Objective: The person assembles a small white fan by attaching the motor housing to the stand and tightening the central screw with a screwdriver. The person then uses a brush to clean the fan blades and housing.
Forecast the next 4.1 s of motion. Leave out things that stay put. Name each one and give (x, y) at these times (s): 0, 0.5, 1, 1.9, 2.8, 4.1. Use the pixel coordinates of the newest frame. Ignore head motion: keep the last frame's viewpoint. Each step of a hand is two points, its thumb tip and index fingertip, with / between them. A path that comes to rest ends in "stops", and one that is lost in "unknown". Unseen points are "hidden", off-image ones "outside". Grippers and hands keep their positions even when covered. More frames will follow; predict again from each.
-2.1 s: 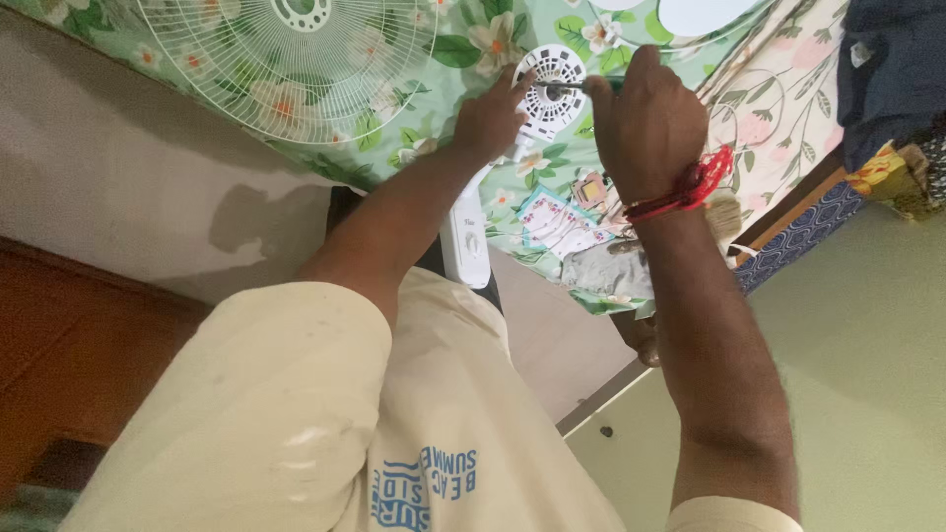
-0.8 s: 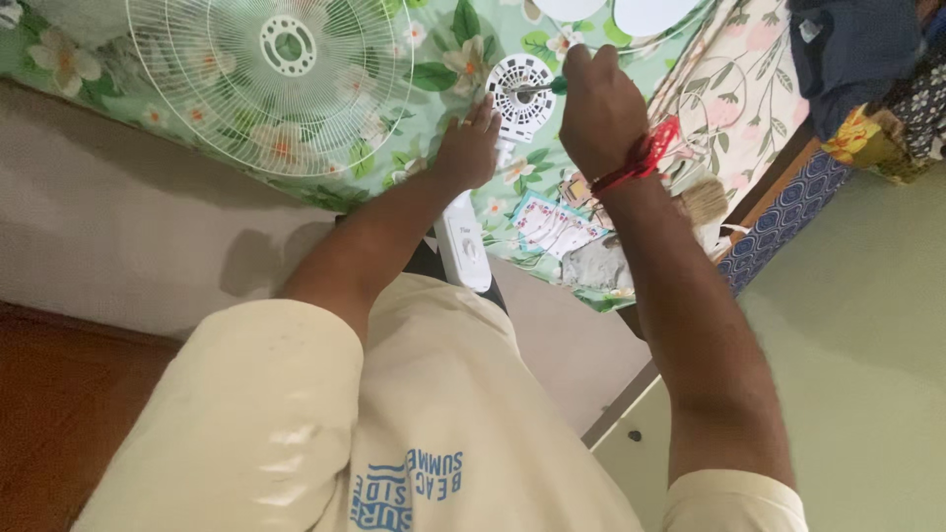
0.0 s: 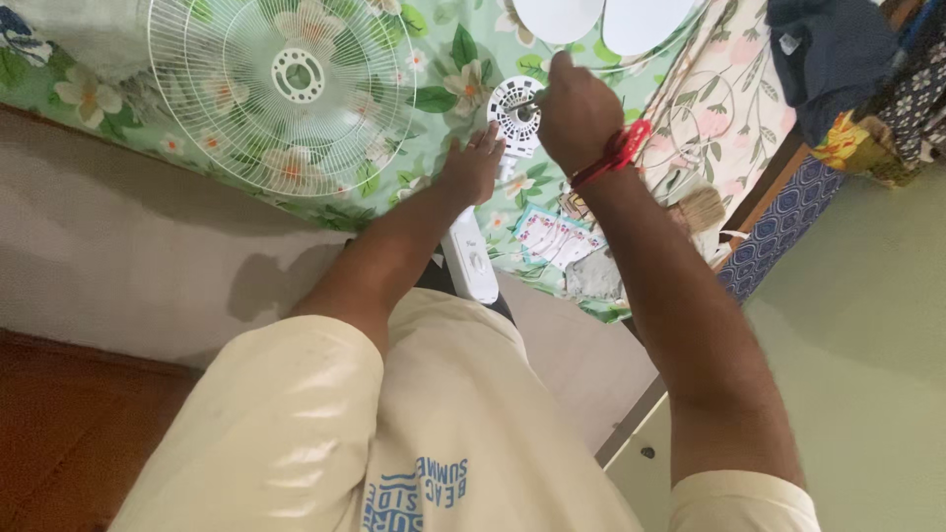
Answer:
right hand: (537, 93)/(558, 77) (552, 107)/(567, 96) (548, 102)/(583, 95) (558, 92)/(580, 87) (568, 102)/(569, 89) (540, 95)/(548, 93)

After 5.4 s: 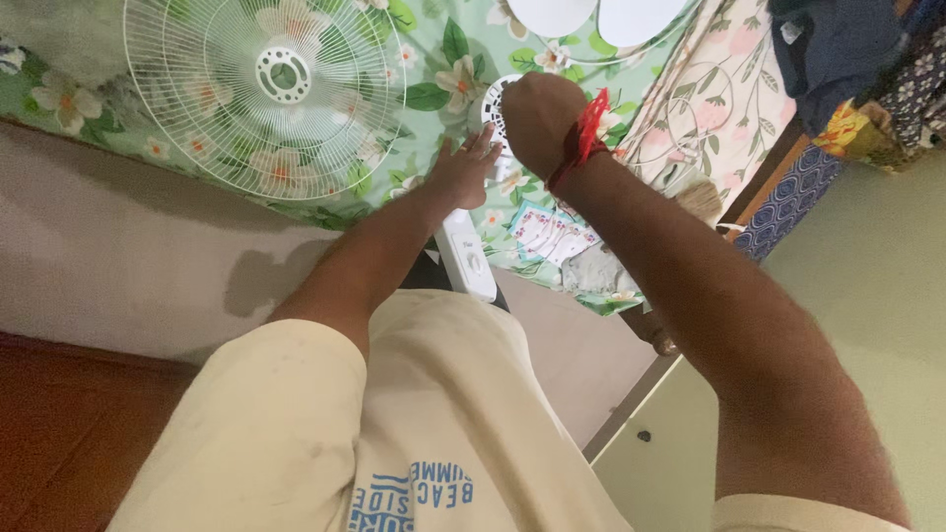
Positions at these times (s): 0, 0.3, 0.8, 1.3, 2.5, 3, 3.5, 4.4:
green-handled screwdriver: hidden (512, 104) (509, 108) hidden (574, 171) (560, 135) (556, 95) (565, 91)
white fan motor housing with stand: (497, 118) (505, 119) (504, 120) (504, 119) (505, 106) (501, 103) (517, 111) (518, 111)
left hand: (473, 186)/(498, 143) (476, 183)/(499, 142) (473, 186)/(498, 141) (473, 187)/(496, 141) (470, 172)/(486, 130) (472, 166)/(483, 126) (484, 114)/(485, 84) (439, 46)/(435, 38)
right hand: (523, 110)/(529, 118) (518, 107)/(542, 99) (520, 102)/(544, 94) (531, 86)/(540, 89) (565, 221)/(562, 213) (530, 190)/(535, 179) (530, 153)/(540, 145) (537, 155)/(545, 142)

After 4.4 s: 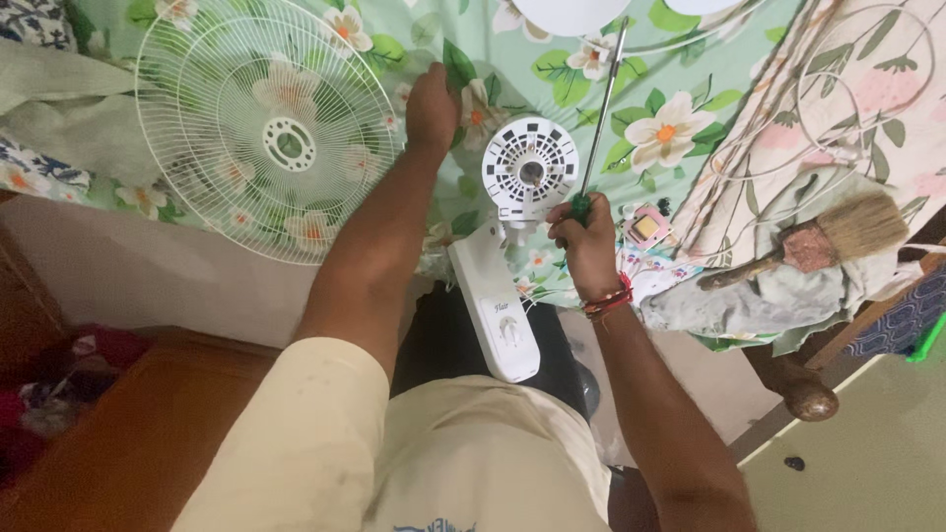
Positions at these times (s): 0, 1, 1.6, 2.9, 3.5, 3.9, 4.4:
green-handled screwdriver: (597, 136) (589, 227) (583, 225) (559, 133) (537, 130) (536, 129) (529, 131)
left hand: (450, 87)/(444, 79) (523, 275)/(529, 260) (523, 282)/(528, 259) (507, 207)/(508, 199) stops
right hand: (561, 226)/(572, 208) (543, 285)/(551, 290) (528, 275)/(527, 276) (519, 204)/(522, 199) stops

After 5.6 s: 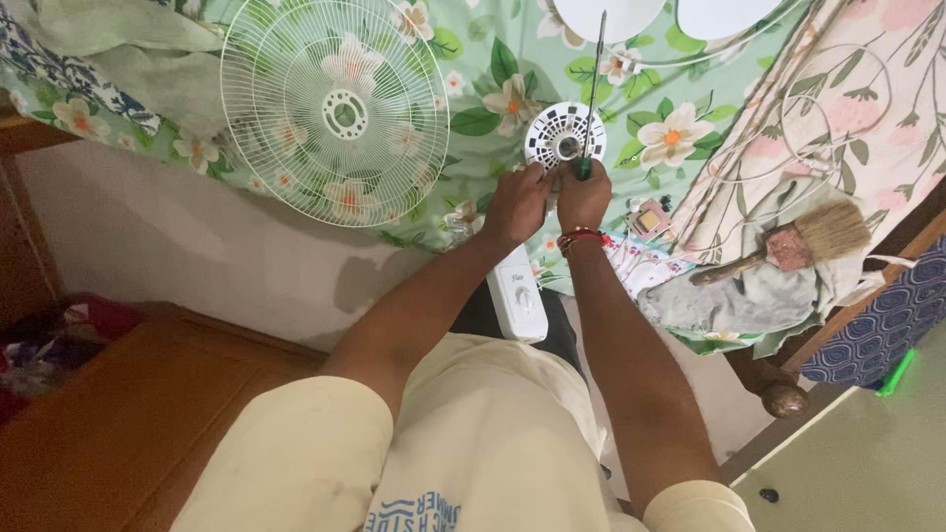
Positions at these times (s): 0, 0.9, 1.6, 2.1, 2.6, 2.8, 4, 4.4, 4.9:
green-handled screwdriver: (591, 103) (639, 232) (619, 245) (592, 228) (585, 222) (585, 220) (580, 204) (574, 205) (585, 195)
left hand: (541, 190)/(552, 173) (537, 200)/(550, 167) (556, 201)/(571, 168) (562, 203)/(575, 166) (562, 203)/(575, 167) (562, 205)/(574, 167) (569, 200)/(579, 168) stops
right hand: (563, 163)/(572, 166) (647, 277)/(659, 261) (637, 269)/(659, 256) (600, 240)/(616, 227) (593, 233)/(606, 219) (593, 228)/(608, 215) (593, 215)/(606, 195) (582, 210)/(600, 190) (590, 193)/(628, 181)

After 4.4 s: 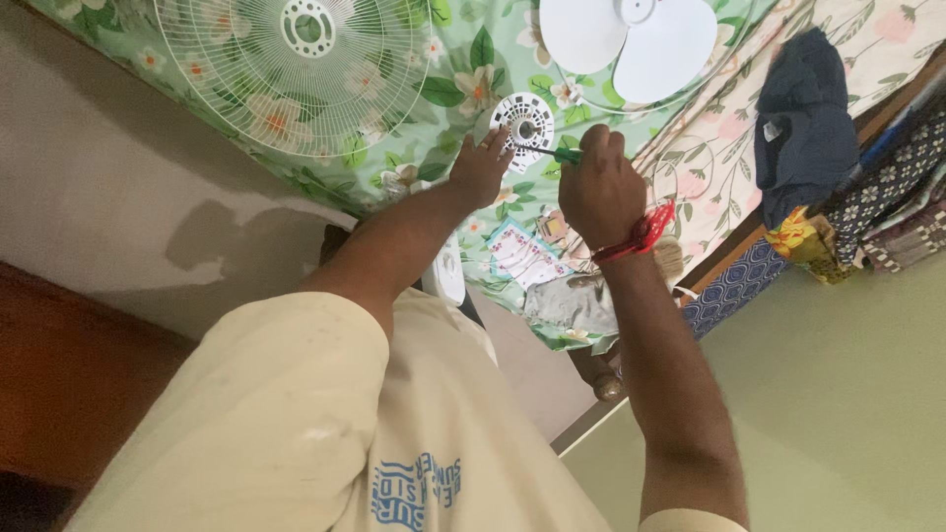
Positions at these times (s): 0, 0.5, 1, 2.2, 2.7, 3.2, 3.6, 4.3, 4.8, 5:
green-handled screwdriver: (559, 154) (564, 150) (565, 147) (576, 151) (577, 152) (583, 149) (583, 140) (588, 145) (584, 146) (577, 140)
white fan motor housing with stand: (522, 132) (522, 131) (526, 132) (525, 130) (525, 129) (534, 123) (580, 107) stops
left hand: (496, 173)/(509, 148) (498, 173)/(510, 147) (499, 174)/(513, 148) (496, 171)/(512, 146) (493, 173)/(513, 145) (504, 168)/(518, 139) (580, 144)/(596, 126) (587, 153)/(598, 137) (585, 156)/(598, 144) (584, 150)/(592, 142)
right hand: (563, 160)/(586, 146) (569, 150)/(602, 148) (571, 145)/(599, 139) (589, 145)/(621, 158) (589, 146)/(618, 151) (594, 139)/(613, 140) (596, 137)/(619, 133) (600, 148)/(618, 137) (592, 145)/(615, 138) (590, 149)/(613, 139)

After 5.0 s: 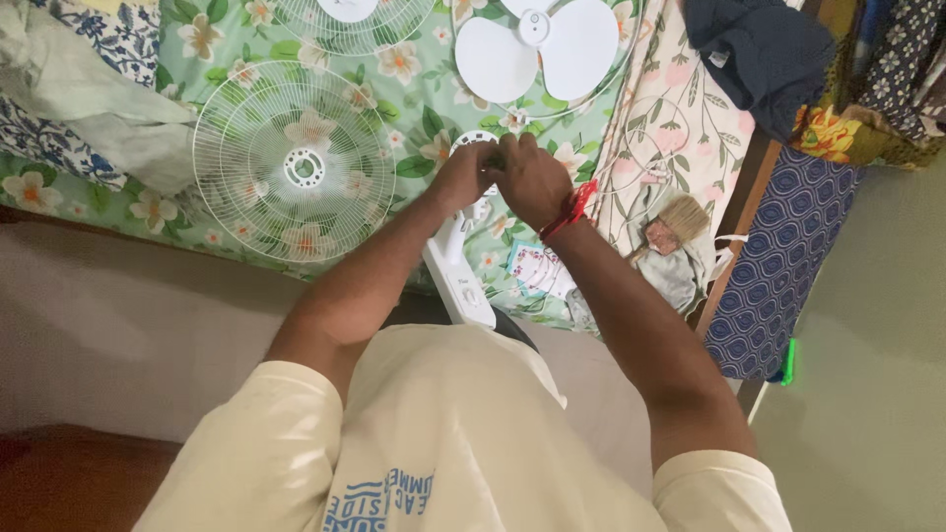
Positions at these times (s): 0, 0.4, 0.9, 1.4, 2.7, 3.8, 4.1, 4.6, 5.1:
white fan motor housing with stand: (475, 143) (475, 143) (475, 143) (475, 143) (477, 163) stops
left hand: (503, 173)/(507, 163) (502, 172)/(503, 163) (509, 170)/(511, 163) (504, 166)/(507, 158) (486, 180)/(488, 158) (467, 225)/(480, 194) (467, 227)/(480, 195) stops

